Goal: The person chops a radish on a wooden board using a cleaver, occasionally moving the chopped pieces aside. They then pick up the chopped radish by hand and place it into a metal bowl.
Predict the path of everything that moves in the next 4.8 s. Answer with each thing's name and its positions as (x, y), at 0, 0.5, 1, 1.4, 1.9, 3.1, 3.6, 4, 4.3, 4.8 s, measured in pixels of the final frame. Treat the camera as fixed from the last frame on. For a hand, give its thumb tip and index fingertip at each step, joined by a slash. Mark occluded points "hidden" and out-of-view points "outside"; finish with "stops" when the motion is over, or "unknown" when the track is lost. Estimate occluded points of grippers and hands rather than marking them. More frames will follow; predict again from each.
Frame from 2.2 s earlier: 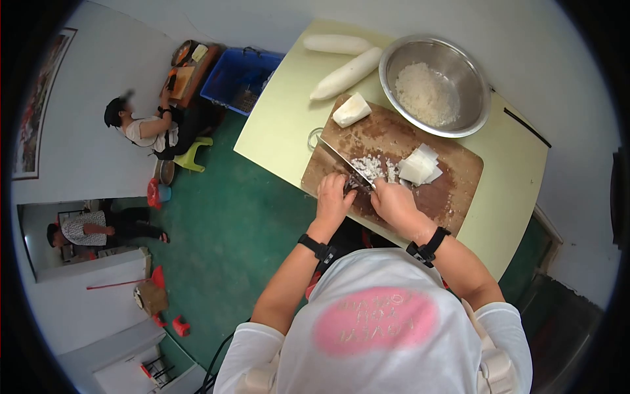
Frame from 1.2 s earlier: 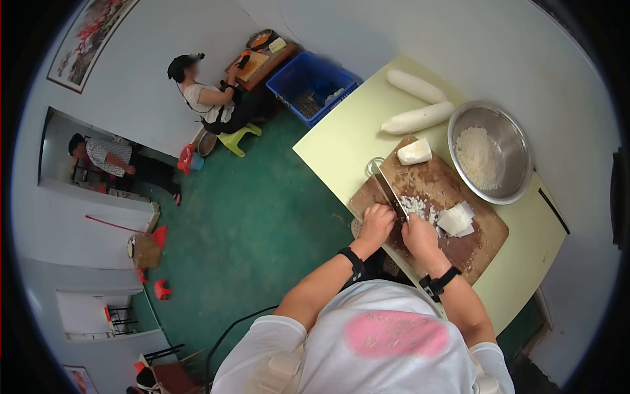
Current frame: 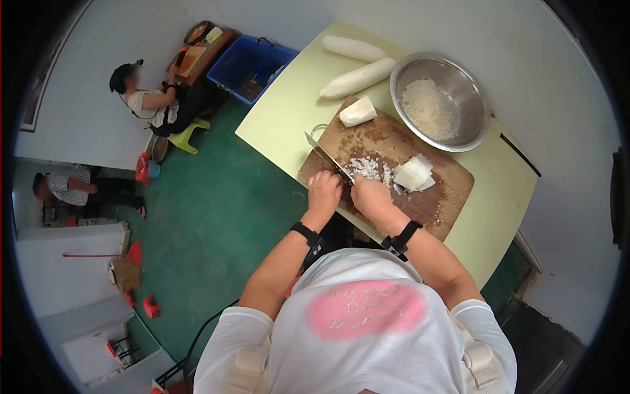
steel cleaver with black handle: (333, 162) (333, 162) (332, 160) (329, 164) (345, 167) (378, 174) (373, 181) (386, 195) (387, 202) (387, 201)
small pile of diced white radish: (367, 167) (367, 167) (367, 167) (367, 167) (367, 167) (380, 172) (382, 174) (395, 183) hidden hidden
left hand: (340, 184)/(339, 180) (338, 186)/(337, 181) (336, 187)/(335, 182) (336, 184)/(334, 181) (337, 189)/(334, 185) (361, 188)/(358, 178) (345, 185)/(342, 177) (391, 181)/(394, 171) (410, 185)/(421, 175) (408, 187)/(422, 174)
right hand: (357, 186)/(359, 187) (355, 187)/(359, 188) (354, 187)/(358, 188) (352, 190)/(355, 189) (367, 191)/(369, 192) (397, 199)/(398, 199) (397, 208)/(397, 207) (399, 215)/(400, 214) (396, 215)/(396, 216) (393, 215)/(395, 215)

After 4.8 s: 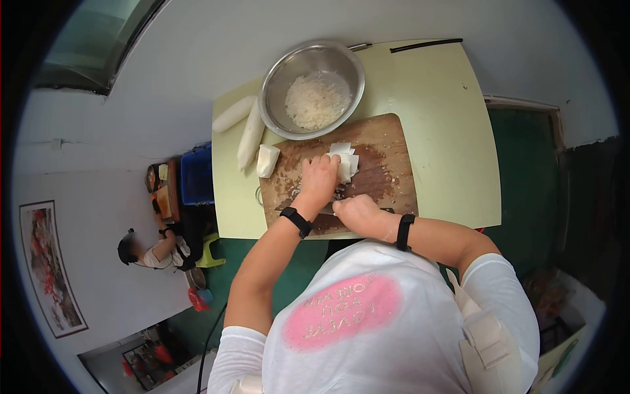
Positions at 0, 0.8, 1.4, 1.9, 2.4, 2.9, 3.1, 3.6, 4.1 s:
steel cleaver with black handle: (328, 208) (328, 207) (311, 210) (311, 182) (307, 180) (288, 169) (282, 165) (307, 144) (311, 177)
small bunch of thin white radish slices: (343, 167) (338, 166) (257, 211) (302, 216) (299, 210) stops
left hand: (337, 181)/(336, 163) (335, 183)/(337, 175) (258, 209)/(258, 204) (305, 216)/(302, 209) (280, 194)/(289, 187) (267, 191)/(290, 172) (272, 189)/(290, 172) (289, 176)/(297, 171) (302, 214)/(287, 202)
right hand: (343, 213)/(344, 212) (344, 213)/(344, 211) (343, 215)/(343, 213) (340, 194)/(345, 192) (332, 195)/(337, 198) (310, 180)/(310, 184) (306, 176)/(307, 181) (330, 165)/(332, 170) (343, 191)/(349, 188)

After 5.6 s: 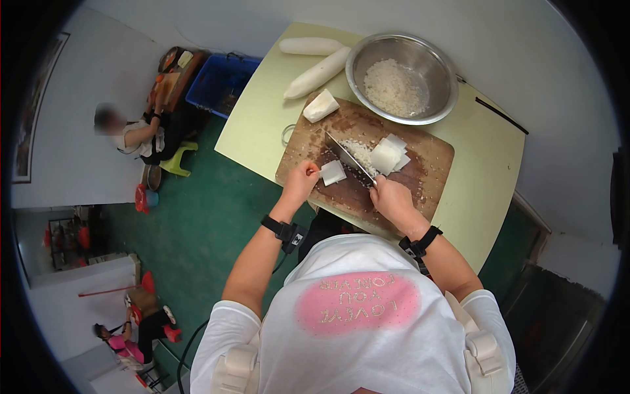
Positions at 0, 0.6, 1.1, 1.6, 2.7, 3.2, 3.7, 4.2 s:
steel cleaver with black handle: (352, 162) (354, 161) (344, 164) (341, 165) (335, 169) (356, 168) (360, 174) (341, 176)
left hand: (314, 173)/(314, 172) (329, 165)/(329, 158) (336, 184)/(334, 170) stops
right hand: (374, 189)/(380, 188) (375, 189)/(381, 189) (366, 192)/(372, 192) (367, 192)/(371, 191) (362, 200)/(364, 198) (380, 204)/(383, 202) (383, 207)/(387, 204) (368, 208)/(370, 206)

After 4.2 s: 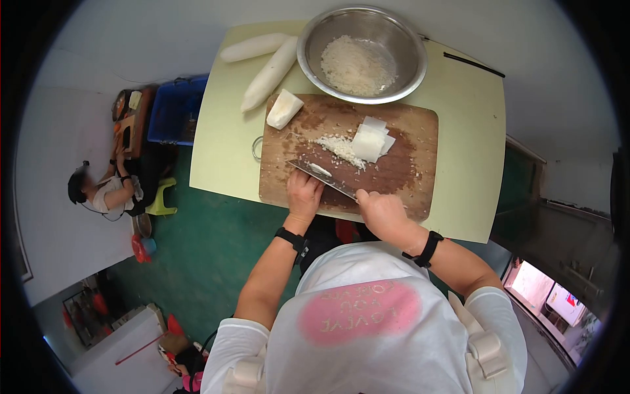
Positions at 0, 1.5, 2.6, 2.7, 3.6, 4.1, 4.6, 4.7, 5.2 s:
steel cleaver with black handle: (327, 180) (324, 180) (330, 185) (326, 181) (323, 177) (323, 189) (329, 193) (330, 194) (317, 189)
right hand: (366, 205)/(367, 203) (360, 205)/(363, 203) (363, 209)/(366, 207) (360, 207)/(362, 204) (356, 202)/(357, 200) (350, 212)/(352, 207) (356, 217)/(358, 211) (356, 219)/(358, 214) (348, 211)/(351, 208)

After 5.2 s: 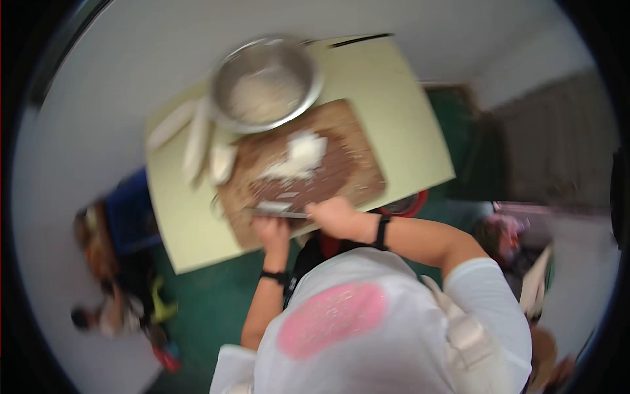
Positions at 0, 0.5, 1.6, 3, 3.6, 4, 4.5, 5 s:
left hand: (284, 215)/(278, 206) (282, 216)/(279, 212) (280, 218)/(277, 214) (280, 221)/(278, 218) stops
right hand: (316, 217)/(317, 214) (326, 209)/(327, 208) (314, 215)/(316, 212) (314, 216)/(316, 213) (313, 217)/(314, 215) (323, 222)/(324, 219) (318, 218)/(321, 217) (319, 224)/(321, 221)

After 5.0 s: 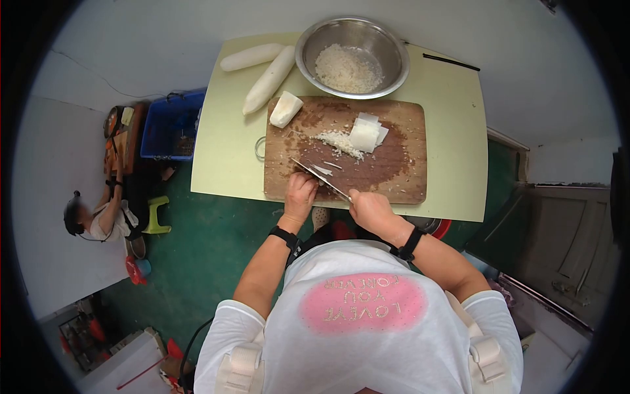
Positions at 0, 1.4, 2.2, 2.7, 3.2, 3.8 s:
steel cleaver with black handle: (324, 180) (312, 173) (340, 148) (328, 164) (330, 163) (353, 146)
small bunch of thin white radish slices: hidden (319, 174) hidden hidden hidden (309, 163)
right hand: (353, 203)/(356, 202) (341, 196)/(344, 195) (360, 176)/(356, 176) (349, 186)/(347, 187) (351, 183)/(348, 185) (366, 171)/(366, 172)

